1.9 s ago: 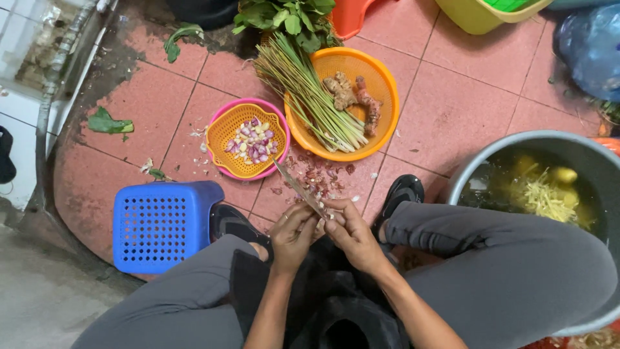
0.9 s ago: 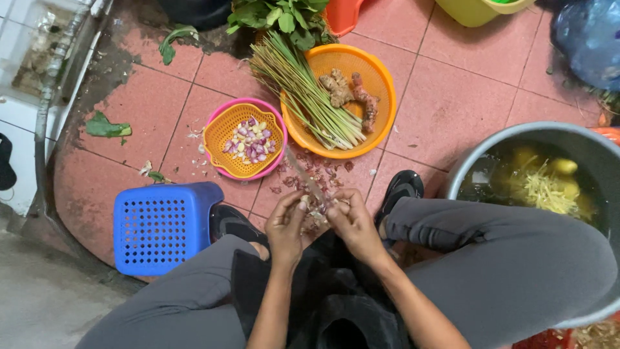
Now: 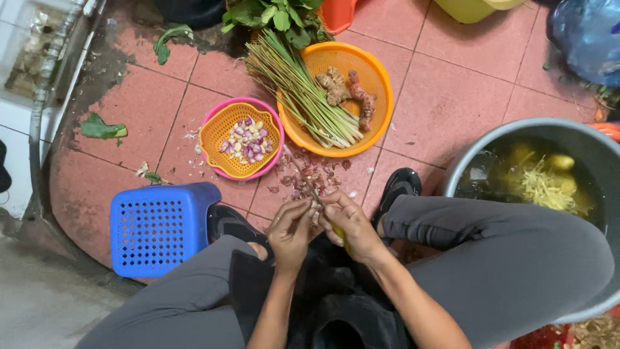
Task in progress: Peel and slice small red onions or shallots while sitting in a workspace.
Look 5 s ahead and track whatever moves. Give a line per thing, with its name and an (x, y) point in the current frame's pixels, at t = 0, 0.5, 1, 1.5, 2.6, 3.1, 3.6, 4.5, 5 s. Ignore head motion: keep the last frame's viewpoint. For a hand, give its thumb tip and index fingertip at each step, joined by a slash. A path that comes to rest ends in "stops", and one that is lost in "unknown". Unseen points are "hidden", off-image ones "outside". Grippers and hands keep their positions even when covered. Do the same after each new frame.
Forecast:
knife with yellow handle: (312, 190) (318, 194) (338, 188) (293, 194) (315, 192) (314, 190) (321, 194) (304, 188) (301, 193)
garlic clove: (315, 207) (311, 203) (309, 203) (309, 217) (311, 202) (312, 203) (312, 205) (310, 204) (314, 213)
left hand: (314, 209)/(312, 206) (305, 203)/(311, 195) (307, 211)/(304, 193) (308, 208)/(301, 199) (308, 207)/(309, 199) (310, 206)/(311, 198) (307, 204)/(313, 198) (313, 214)/(306, 200) (311, 211)/(305, 201)
right hand: (329, 206)/(323, 200) (335, 204)/(327, 205) (349, 196)/(344, 193) (317, 220)/(312, 201) (330, 206)/(321, 199) (332, 206)/(323, 200) (335, 201)/(329, 206) (329, 215)/(329, 203) (327, 213)/(312, 202)

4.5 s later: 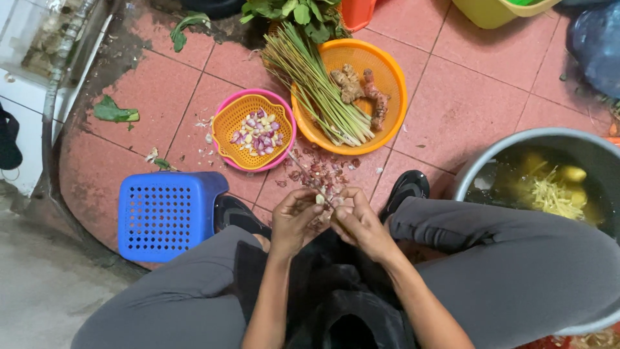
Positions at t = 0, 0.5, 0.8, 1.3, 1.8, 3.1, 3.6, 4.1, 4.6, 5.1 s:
knife with yellow handle: (316, 182) (313, 187) (317, 189) (348, 182) (363, 177) (371, 191) (366, 193) (366, 193) (368, 180) (295, 186)
bunch of lemongrass stalks: (316, 86) (316, 86) (316, 86) (316, 86) (316, 86) (352, 71) stops
partial garlic bulb: hidden hidden hidden hidden hidden hidden (317, 92) (319, 90) (322, 120) (307, 206)
garlic clove: (320, 199) (323, 208) (320, 198) (305, 184) hidden hidden hidden hidden hidden hidden
left hand: (323, 208)/(316, 194) (321, 206)/(315, 196) (322, 205)/(315, 195) (300, 187)/(301, 176) (307, 106)/(294, 106) (351, 50)/(313, 67) (314, 121)/(313, 103) (323, 99)/(317, 78) (321, 116)/(322, 105) (297, 190)/(309, 196)
right hand: (340, 211)/(340, 198) (338, 208)/(323, 196) (336, 209)/(322, 193) (359, 186)/(344, 181) (366, 177)/(347, 198) (363, 201)/(346, 202) (349, 201)/(338, 208) (351, 204)/(342, 204) (362, 185)/(357, 204) (308, 214)/(313, 192)

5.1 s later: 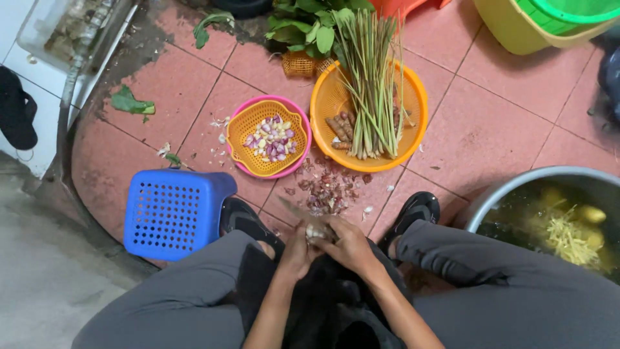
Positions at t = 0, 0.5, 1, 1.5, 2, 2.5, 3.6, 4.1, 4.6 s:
knife with yellow handle: (304, 215) (319, 221) (345, 217) (344, 217) (311, 233) (303, 237) (316, 221) (307, 229) (321, 228)
partial garlic bulb: (314, 233) (320, 248) (325, 258) (322, 259) (314, 253) (311, 256) (311, 256) (314, 258) (315, 259)
left hand: (305, 218)/(316, 224) (310, 235)/(320, 242) (333, 242)/(331, 232) (326, 235)/(329, 228) (313, 230)/(312, 229) (310, 235)/(309, 230) (316, 235)/(312, 225) (317, 234)/(313, 234) (323, 239)/(315, 235)
right hand: (316, 243)/(321, 221) (326, 239)/(323, 236) (336, 233)/(342, 245) (334, 233)/(335, 249) (326, 251)/(322, 224) (319, 255)/(317, 236) (332, 243)/(328, 226) (319, 252)/(321, 232) (335, 241)/(329, 232)

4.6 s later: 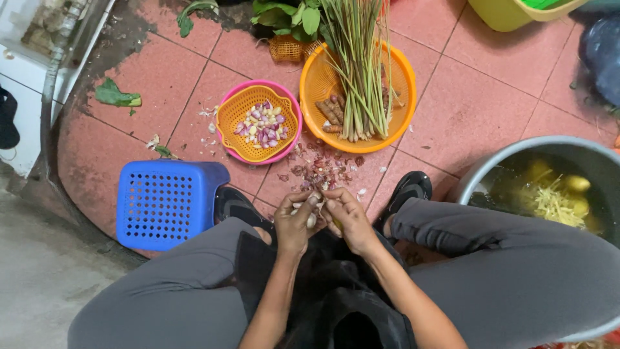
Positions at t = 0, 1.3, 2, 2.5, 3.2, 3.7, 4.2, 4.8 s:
knife with yellow handle: (318, 189) (333, 189) (319, 188) (328, 183) (335, 185) (339, 177) (336, 180) (312, 183)
partial garlic bulb: (311, 220) (316, 220) (309, 221) (311, 219) (304, 221) (267, 186) (301, 220) (311, 223)
garlic clove: hidden hidden hidden hidden hidden hidden (304, 189) (315, 200)
left hand: (320, 199)/(311, 196) (318, 198)/(315, 190) (314, 199)/(308, 186) (314, 194)/(312, 184) (312, 198)/(314, 187) (258, 159)/(264, 151) (306, 199)/(307, 178) (305, 192)/(316, 196)
right hand: (331, 202)/(325, 193) (345, 194)/(335, 194) (333, 203)/(320, 190) (341, 197)/(328, 188) (345, 190)/(332, 186) (342, 192)/(334, 189) (339, 199)/(335, 181) (327, 206)/(317, 183)

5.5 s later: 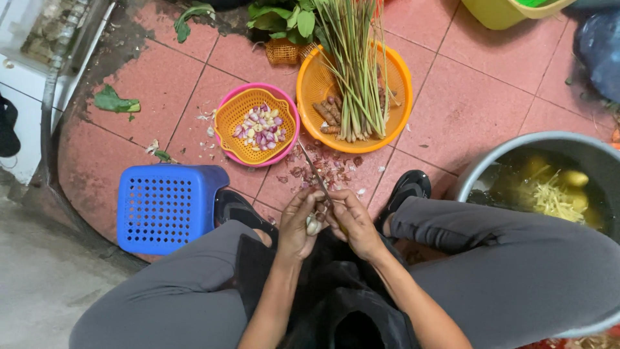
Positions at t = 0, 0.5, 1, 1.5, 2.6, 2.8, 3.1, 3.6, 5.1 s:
knife with yellow handle: (322, 185) (331, 189) (326, 193) (315, 197) (301, 194) (304, 188) (312, 189) (314, 185) (306, 227)
partial garlic bulb: (313, 225) (315, 227) (310, 227) (308, 228) (307, 225) (307, 224) (307, 224) (298, 216) hidden
garlic clove: (319, 197) (320, 196) (317, 202) (318, 211) (316, 200) (317, 204) (316, 198) (319, 199) (296, 230)
left hand: (312, 196)/(315, 190) (314, 198)/(317, 190) (311, 199)/(316, 192) (315, 204)/(318, 200) (318, 206)/(310, 196) (313, 205)/(308, 195) (315, 202)/(308, 194) (322, 205)/(318, 196) (289, 241)/(289, 231)
right hand: (339, 205)/(328, 194) (345, 198)/(334, 198) (342, 204)/(334, 204) (337, 210)/(329, 209) (323, 217)/(318, 195) (319, 211)/(312, 193) (332, 206)/(320, 194) (335, 202)/(324, 195) (316, 226)/(311, 231)

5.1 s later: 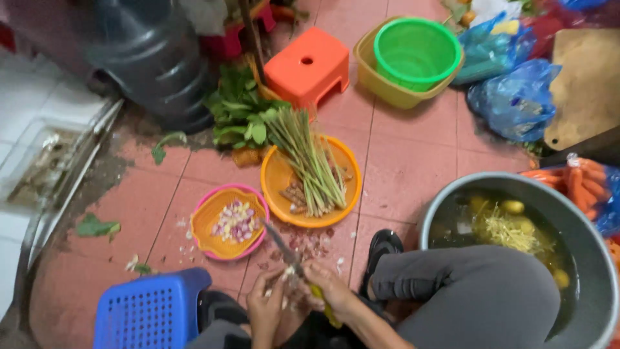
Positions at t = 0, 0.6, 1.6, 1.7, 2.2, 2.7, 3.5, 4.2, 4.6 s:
knife with yellow handle: (298, 269) (323, 215) (316, 228) (319, 226) (346, 214) (299, 223) (315, 218) (348, 216) (337, 213)
partial garlic bulb: hidden (299, 255) (305, 259) (304, 259) (301, 258) (301, 258) (304, 256) (265, 219) (307, 223)
garlic clove: (290, 271) (300, 228) (308, 234) (310, 232) (310, 233) (311, 231) (311, 227) hidden hidden
left hand: (282, 283)/(282, 273) (302, 232)/(299, 219) (310, 234)/(306, 230) (309, 235)/(309, 226) (304, 233)/(307, 222) (308, 234)/(306, 230) (308, 232)/(305, 228) (248, 201)/(259, 198) (301, 220)/(304, 203)
right hand: (309, 269)/(304, 273) (339, 232)/(335, 227) (326, 242)/(321, 235) (332, 236)/(325, 235) (354, 221)/(349, 218) (325, 245)/(316, 231) (332, 235)/(317, 223) (345, 224)/(334, 238) (324, 236)/(330, 214)

